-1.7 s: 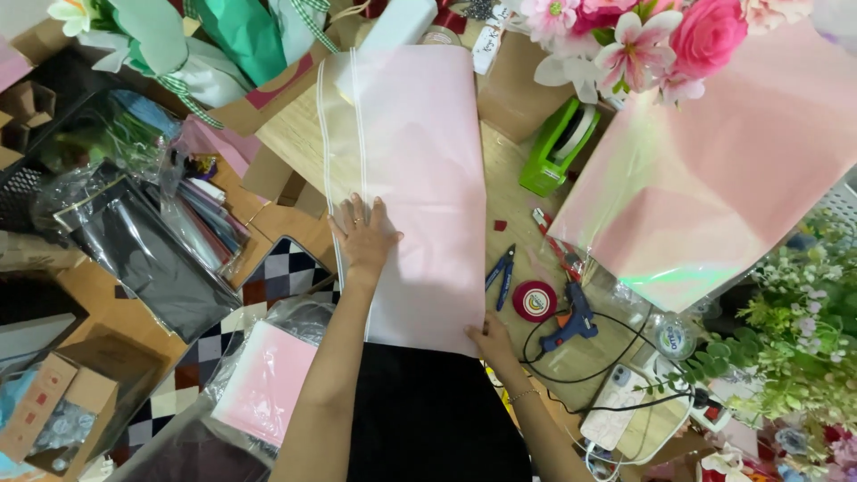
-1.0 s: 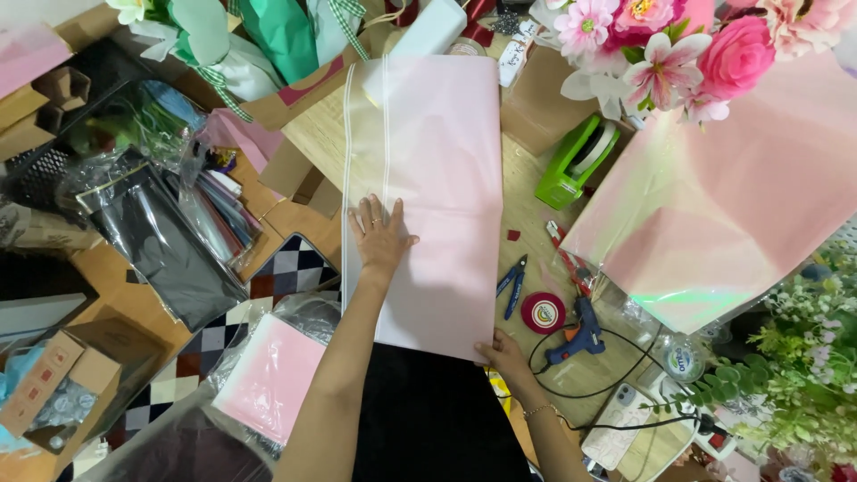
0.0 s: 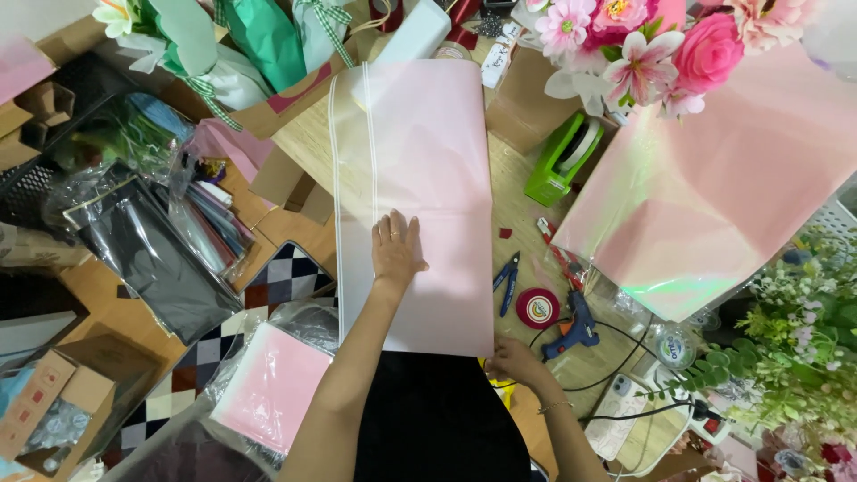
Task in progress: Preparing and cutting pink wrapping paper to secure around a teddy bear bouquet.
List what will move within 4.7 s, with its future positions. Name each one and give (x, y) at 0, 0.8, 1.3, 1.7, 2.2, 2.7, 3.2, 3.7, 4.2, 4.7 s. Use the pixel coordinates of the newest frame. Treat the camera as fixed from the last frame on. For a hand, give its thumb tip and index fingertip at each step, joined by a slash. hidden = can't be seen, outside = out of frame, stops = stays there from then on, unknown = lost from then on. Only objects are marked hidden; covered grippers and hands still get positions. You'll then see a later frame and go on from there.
blue-handled cutting pliers: (508, 280) (508, 280) (508, 280) (505, 277) (452, 212) (421, 211) stops
red utility knife: (558, 250) (539, 230) (530, 236) (509, 241) (480, 248) (455, 254) (468, 270) (475, 292) (468, 306) (471, 304)
right hand: (490, 351)/(488, 341) (537, 234)/(549, 230) (538, 228)/(545, 212) (507, 282)/(522, 287) (460, 223)/(474, 221) (443, 214)/(446, 213) (486, 282)/(492, 266) (471, 326)/(482, 314) (459, 341)/(458, 327) (458, 336)/(480, 321)

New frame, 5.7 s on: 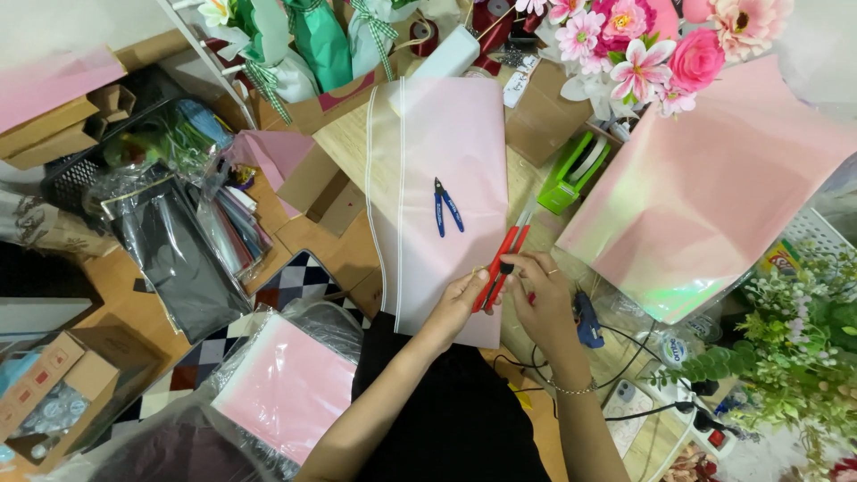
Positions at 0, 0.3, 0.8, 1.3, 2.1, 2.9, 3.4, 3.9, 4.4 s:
translucent pink wrapping sheet: (438, 208) (438, 208) (438, 208) (438, 208) (438, 208) (438, 208) (455, 201) (450, 202) (448, 203)
red utility knife: (502, 265) (507, 263) (521, 272) (527, 281) (523, 291) (522, 390) (508, 395) (518, 385) (526, 377)
left hand: (486, 268)/(503, 284) (489, 275)/(503, 292) (496, 296)/(507, 313) (506, 312)/(518, 316) (508, 318)/(521, 337) (453, 322)/(459, 305) (476, 277)/(485, 244) (461, 274)/(477, 248) (467, 277)/(475, 249)
right hand: (511, 276)/(505, 257) (502, 279)/(513, 264) (530, 265)/(543, 257) (564, 262)/(539, 307) (532, 284)/(538, 275) (526, 391)/(519, 391) (499, 371)/(502, 371) (513, 365)/(511, 366) (520, 368)/(519, 371)

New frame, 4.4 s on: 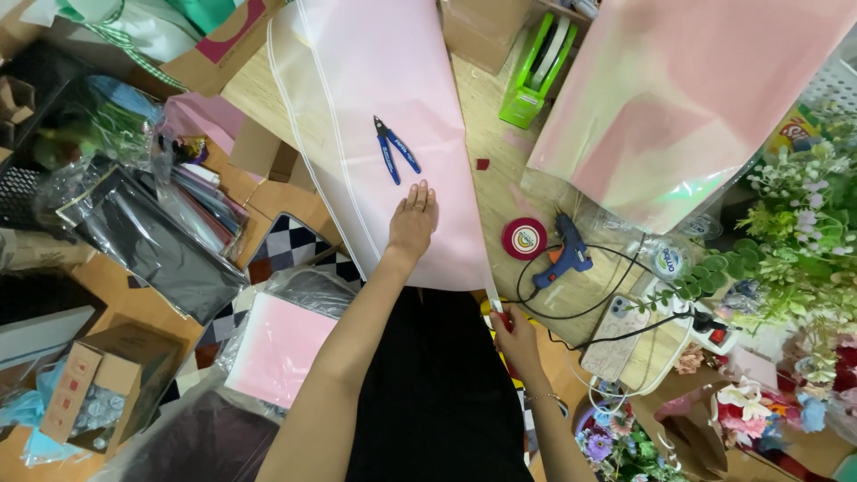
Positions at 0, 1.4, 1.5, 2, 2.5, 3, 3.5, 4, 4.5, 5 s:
translucent pink wrapping sheet: (388, 145) (384, 141) (383, 141) (382, 144) (381, 142) (380, 140) (378, 136) (374, 123) stops
red utility knife: (502, 321) (506, 301) (504, 294) (509, 293) (505, 279) (500, 271) (491, 252) (485, 228) (492, 231) (485, 220)
left hand: (427, 225)/(431, 192) (423, 226)/(432, 190) (423, 226)/(432, 191) (426, 228)/(432, 192) (426, 228)/(431, 191) (427, 229)/(431, 191) (427, 229)/(430, 189) (425, 208)/(431, 177) (429, 197)/(429, 170) (426, 223)/(421, 164)
right hand: (494, 314)/(495, 315) (495, 298)/(503, 293) (493, 292)/(502, 289) (498, 289)/(505, 287) (495, 278)/(502, 275) (489, 269)/(498, 269) (481, 248)/(489, 247) (475, 225)/(483, 224) (481, 229)/(488, 228) (476, 217)/(481, 214)

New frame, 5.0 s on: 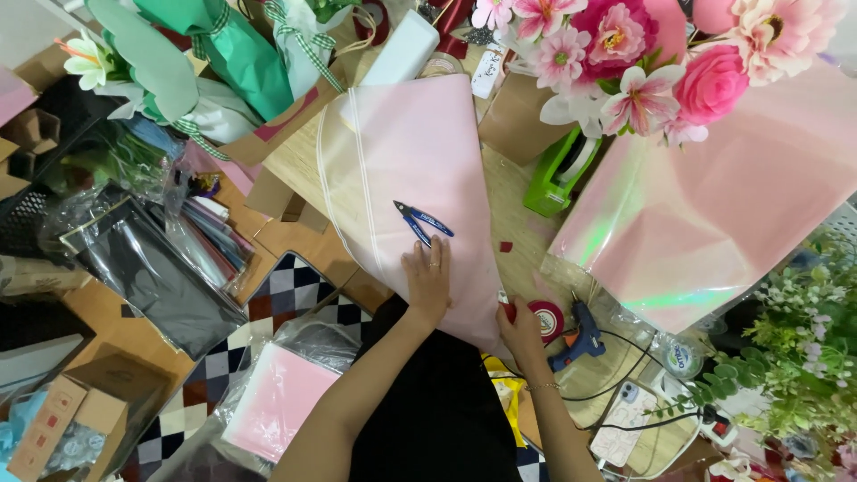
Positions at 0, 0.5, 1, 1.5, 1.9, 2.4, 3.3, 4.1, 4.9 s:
translucent pink wrapping sheet: (411, 210) (412, 211) (411, 210) (415, 213) (415, 213) (418, 213) (423, 217) (430, 217) (421, 212)
red utility knife: (509, 311) (510, 309) (511, 303) (504, 281) (505, 279) (502, 257) (499, 214) (502, 151) (521, 178)
left hand: (448, 304)/(448, 248) (449, 302)/(441, 244) (449, 304)/(440, 245) (448, 302)/(441, 245) (448, 303)/(442, 245) (448, 301)/(443, 243) (451, 305)/(444, 245) (451, 303)/(443, 245) (442, 266)/(438, 237)
right hand: (501, 308)/(505, 303) (501, 305)/(506, 302) (502, 300)/(506, 297) (496, 279)/(500, 275) (495, 274)/(500, 272) (493, 255)/(498, 253) (493, 209)/(495, 211) (491, 149)/(501, 149) (512, 175)/(520, 176)

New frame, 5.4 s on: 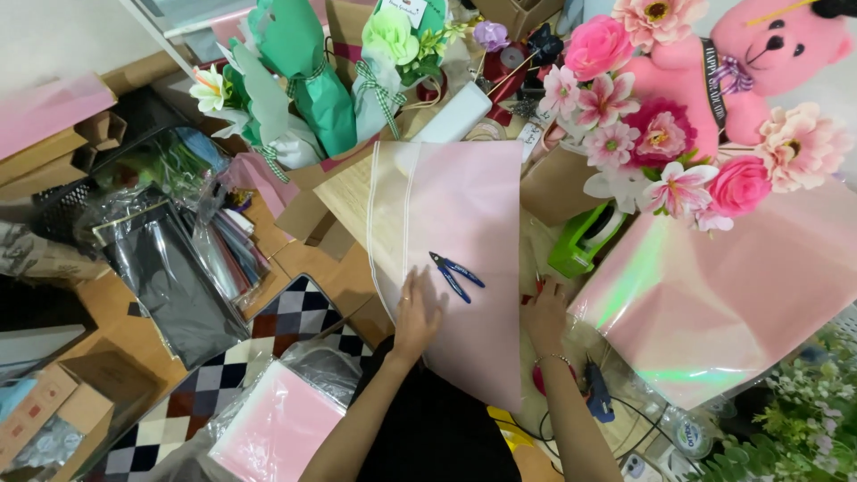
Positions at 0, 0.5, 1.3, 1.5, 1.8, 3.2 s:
smaller pink wrapping paper piece: hidden hidden (432, 245) (379, 271) (275, 318) (283, 432)
blue-handled cutting pliers: (453, 273) (446, 274) (506, 289) (492, 288) (487, 290) (505, 284)
left hand: (444, 313)/(428, 274) (420, 288)/(404, 276) (377, 280)/(382, 278) (326, 312)/(326, 314) (247, 404)/(248, 406) outside
right hand: (531, 300)/(545, 277) (448, 293)/(460, 267) (495, 297)/(511, 291) (486, 302)/(503, 286) (482, 302)/(498, 284) (506, 286)/(522, 275)

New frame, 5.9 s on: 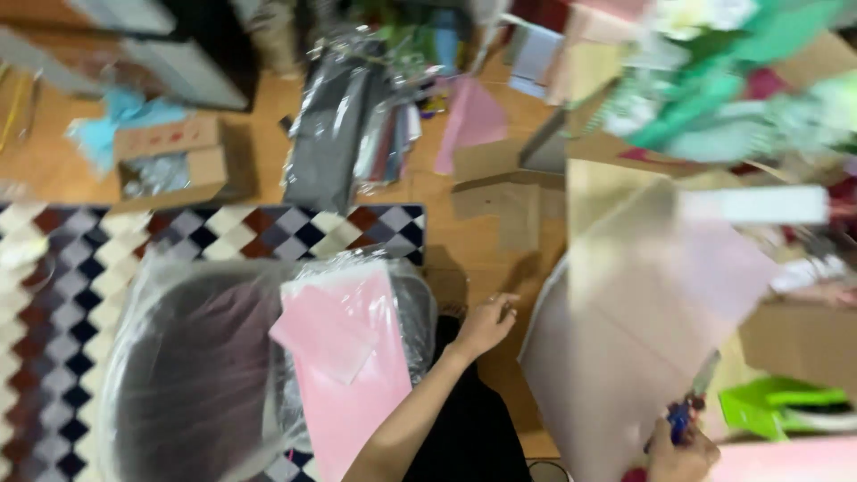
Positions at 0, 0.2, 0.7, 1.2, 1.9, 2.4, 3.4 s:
translucent pink wrapping sheet: (636, 328) (621, 350) (647, 336) (668, 355) (724, 359) (742, 391) (731, 446)
blue-handled cutting pliers: (679, 422) outside outside outside stops
left hand: (509, 314)/(511, 300) (562, 315)/(558, 290) (613, 313)/(605, 307) (754, 352)/(775, 347) outside outside (784, 400)/(782, 401)
right hand: (670, 439)/(678, 430) (676, 434)/(686, 440) (683, 439)/(697, 451) (722, 419)/(713, 416) (854, 471)/(851, 429) outside outside

